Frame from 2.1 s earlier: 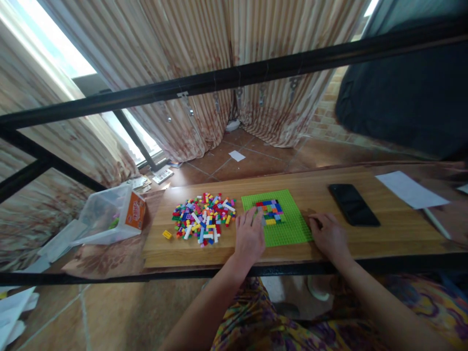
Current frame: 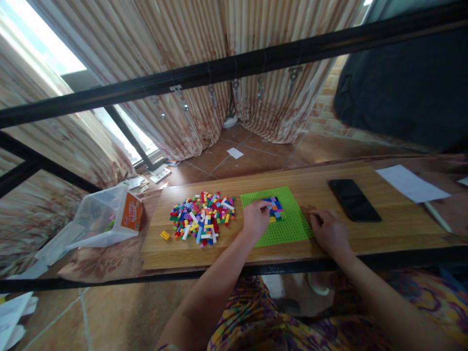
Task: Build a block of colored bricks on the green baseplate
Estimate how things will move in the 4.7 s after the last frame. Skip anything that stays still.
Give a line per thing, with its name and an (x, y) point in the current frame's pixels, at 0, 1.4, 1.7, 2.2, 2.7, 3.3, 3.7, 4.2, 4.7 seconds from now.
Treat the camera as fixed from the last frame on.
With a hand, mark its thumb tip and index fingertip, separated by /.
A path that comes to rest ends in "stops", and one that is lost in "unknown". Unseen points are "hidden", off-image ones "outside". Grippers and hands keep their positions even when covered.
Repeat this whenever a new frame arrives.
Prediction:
left hand: (267, 209)/(274, 206) (269, 211)/(274, 212) (267, 211)/(271, 212) (267, 211)/(273, 210) (268, 210)/(270, 216) (267, 219)/(274, 215) (269, 221)/(275, 218) (267, 231)/(274, 218) (203, 247)/(207, 238)

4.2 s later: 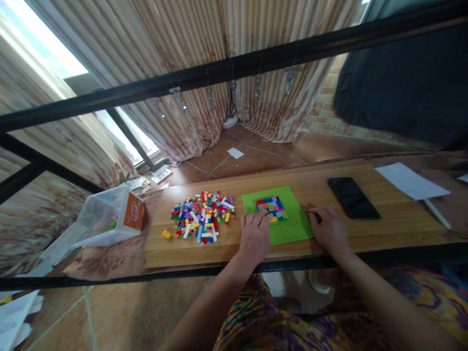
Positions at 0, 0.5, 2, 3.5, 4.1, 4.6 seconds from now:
long light blue brick: (207, 234) (207, 234) (272, 222) (223, 233) stops
left hand: (266, 229)/(273, 217) (203, 245)/(207, 237) (265, 225)/(268, 226) (222, 240)/(216, 234) (231, 212)/(235, 209) (227, 210)/(231, 208)

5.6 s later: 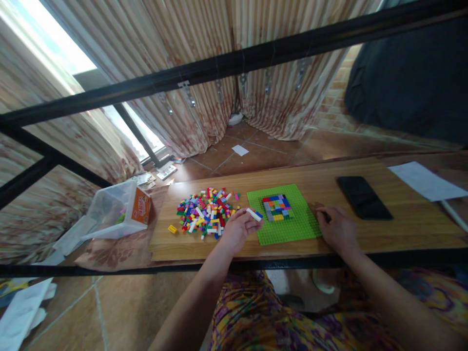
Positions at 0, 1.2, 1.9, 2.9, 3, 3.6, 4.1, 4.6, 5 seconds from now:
long white brick: (253, 214) (273, 243) (283, 216) (283, 215) (283, 215) (284, 214) (281, 215) stops
small dark blue brick: (260, 214) (284, 248) (304, 245) hidden hidden hidden hidden hidden hidden
left hand: (254, 214)/(252, 214) (275, 242)/(276, 243) (282, 219)/(284, 219) (282, 215)/(282, 221) (282, 215)/(282, 221) (279, 217)/(281, 218) (273, 220)/(276, 212) (277, 218)/(276, 218) (277, 218)/(276, 221)
right hand: (319, 213)/(316, 212) (285, 248)/(284, 254) (304, 246)/(303, 248) (284, 209)/(293, 220) (284, 209)/(292, 220) (291, 210)/(299, 221) (295, 215)/(297, 218) (282, 212)/(292, 214) (282, 213)/(292, 213)

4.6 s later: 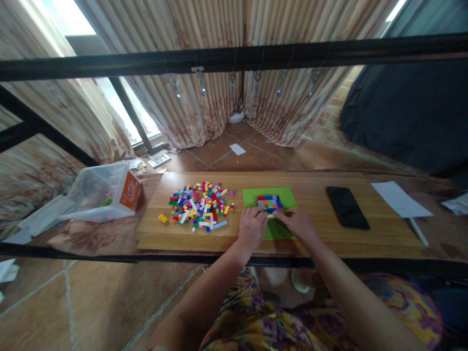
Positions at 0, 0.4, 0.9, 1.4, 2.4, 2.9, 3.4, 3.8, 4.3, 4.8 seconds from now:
small dark blue brick: hidden hidden hidden (281, 208) (233, 223) (264, 209) stops
left hand: (268, 218)/(268, 218) (268, 218)/(267, 220) (265, 218)/(268, 217) (262, 217)/(268, 215) (220, 237)/(225, 231) (236, 237)/(242, 231) (237, 237)/(243, 234) stops
right hand: (274, 212)/(282, 215) (274, 214)/(282, 215) (279, 208)/(282, 215) (281, 210)/(282, 208) (237, 223)/(234, 223) (270, 209)/(269, 210) (263, 208)/(262, 210) (264, 207)/(263, 210) (264, 209)/(263, 210) (269, 204)/(268, 205)

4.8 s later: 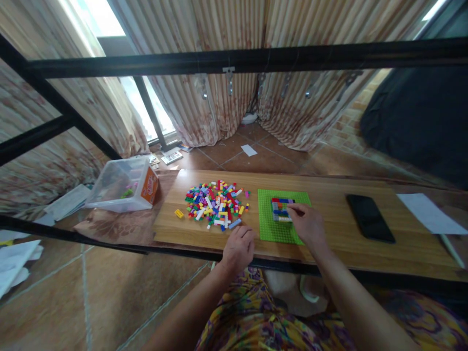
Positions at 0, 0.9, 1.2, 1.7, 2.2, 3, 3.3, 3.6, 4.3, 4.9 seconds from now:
left hand: (252, 239)/(258, 238) (200, 223)/(204, 219) (192, 218)/(197, 215) stops
right hand: (287, 207)/(284, 209) (258, 233)/(253, 235) (249, 223)/(244, 224) (246, 212)/(243, 216) (286, 215)/(282, 215) (283, 213)/(276, 209) (283, 214)/(277, 209) (284, 212)/(281, 208) (282, 209)/(284, 208) (284, 210)/(282, 212)

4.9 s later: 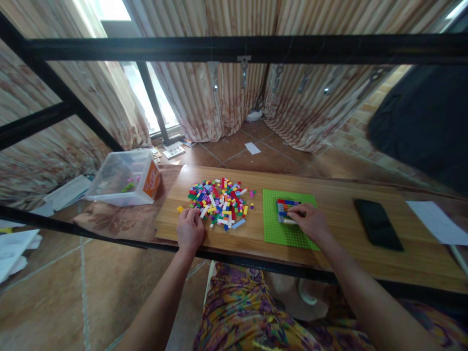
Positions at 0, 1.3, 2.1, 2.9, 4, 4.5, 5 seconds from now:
long light blue brick: (238, 223) (254, 231) (286, 216) stops
right hand: (289, 211)/(288, 213) (256, 234)/(252, 235) (289, 216)/(284, 218) (290, 216)/(285, 218) (288, 212)/(299, 207) (288, 212)/(299, 206) (318, 213)/(314, 214)

